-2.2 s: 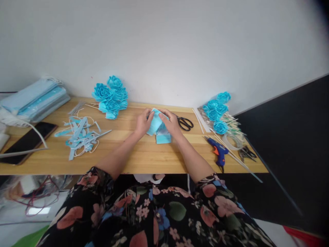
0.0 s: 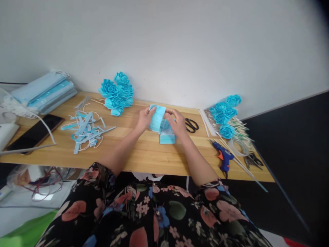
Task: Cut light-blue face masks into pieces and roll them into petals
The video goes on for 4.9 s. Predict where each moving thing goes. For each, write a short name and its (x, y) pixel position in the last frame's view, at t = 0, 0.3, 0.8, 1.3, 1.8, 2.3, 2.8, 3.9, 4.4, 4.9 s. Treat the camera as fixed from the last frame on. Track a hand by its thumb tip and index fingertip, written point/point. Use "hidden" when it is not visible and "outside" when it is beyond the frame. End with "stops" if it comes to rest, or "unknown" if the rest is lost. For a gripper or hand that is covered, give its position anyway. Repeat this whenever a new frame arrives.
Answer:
light-blue face mask piece: (157, 118) (160, 128) (170, 115) (170, 116) (171, 116) (170, 113) (175, 120) (161, 114) (151, 114) (159, 121)
left hand: (156, 108)/(153, 114) (165, 118)/(162, 122) (163, 115)/(159, 120) (163, 117)/(159, 121) (164, 119)/(160, 122) (160, 113)/(160, 116) (168, 125)/(167, 127) (159, 108)/(159, 109) (149, 105)/(148, 112) (159, 111)/(156, 117)
right hand: (164, 115)/(162, 114) (164, 115)/(163, 116) (184, 106)/(181, 110) (184, 106)/(181, 110) (186, 106)/(183, 110) (184, 107)/(181, 110) (186, 107)/(183, 110) (159, 119)/(162, 111) (149, 125)/(151, 114) (166, 113)/(163, 112)

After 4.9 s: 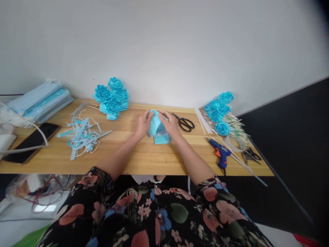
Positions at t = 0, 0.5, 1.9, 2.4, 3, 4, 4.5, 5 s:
light-blue face mask piece: (154, 122) (156, 128) (144, 113) (154, 119) (157, 124) (142, 113) stops
black-handled scissors: (183, 123) (183, 123) (183, 123) (183, 123) (183, 123) (180, 123) (188, 115) (158, 141)
left hand: (153, 113)/(151, 118) (162, 119)/(158, 119) (144, 106)/(144, 109) (153, 112)/(151, 118) (158, 115)/(155, 119) (141, 104)/(140, 106) unknown
right hand: (160, 114)/(157, 113) (160, 114)/(159, 116) (145, 127)/(149, 130) (157, 114)/(160, 123) (163, 110)/(163, 120) (182, 125)/(181, 123) (186, 116)/(187, 110) (161, 136)/(148, 136)

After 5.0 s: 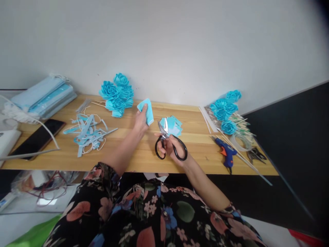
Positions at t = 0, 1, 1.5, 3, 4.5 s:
light-blue face mask piece: (147, 110) (152, 112) (152, 112) (149, 110) (156, 114)
left hand: (146, 103)/(147, 105) (151, 104)/(150, 106) (151, 104)/(150, 106) (147, 101)/(147, 104) (156, 106)/(156, 108)
right hand: (170, 134)/(155, 134) (162, 130)/(153, 131) (164, 129)/(153, 132) (164, 136)/(156, 135) (166, 126)/(159, 133)

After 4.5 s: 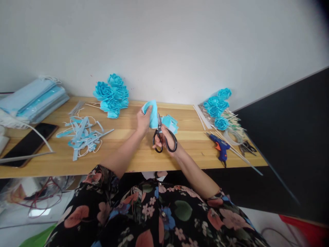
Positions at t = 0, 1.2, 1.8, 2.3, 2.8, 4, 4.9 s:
right hand: (162, 124)/(156, 132) (162, 125)/(156, 127) (166, 124)/(154, 125) (166, 122)/(155, 124) (164, 122)/(156, 123) (167, 123)/(155, 121) (166, 123)/(156, 120)

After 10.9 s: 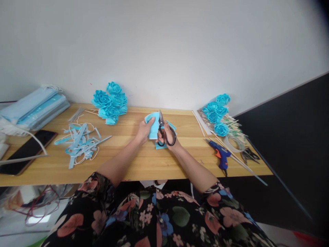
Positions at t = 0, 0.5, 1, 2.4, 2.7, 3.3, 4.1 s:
light-blue face mask piece: (154, 124) (153, 124) (148, 121) (161, 130) (164, 128) (182, 117) (182, 117)
black-handled scissors: (163, 130) (163, 129) (186, 118) (188, 128) stops
white-backed face mask piece: hidden hidden hidden hidden hidden (158, 123) (145, 118)
left hand: (156, 118)/(155, 123) (155, 118)/(154, 122) (150, 113)/(148, 117) (164, 125)/(163, 126) (165, 126)/(163, 126) (155, 115)/(156, 121) (149, 122)/(143, 124)
right hand: (166, 122)/(155, 123) (165, 123)/(156, 124) (195, 111)/(179, 110) (169, 120)/(170, 126) (174, 117)/(175, 127) (196, 112)/(190, 117) (196, 114)/(190, 116)

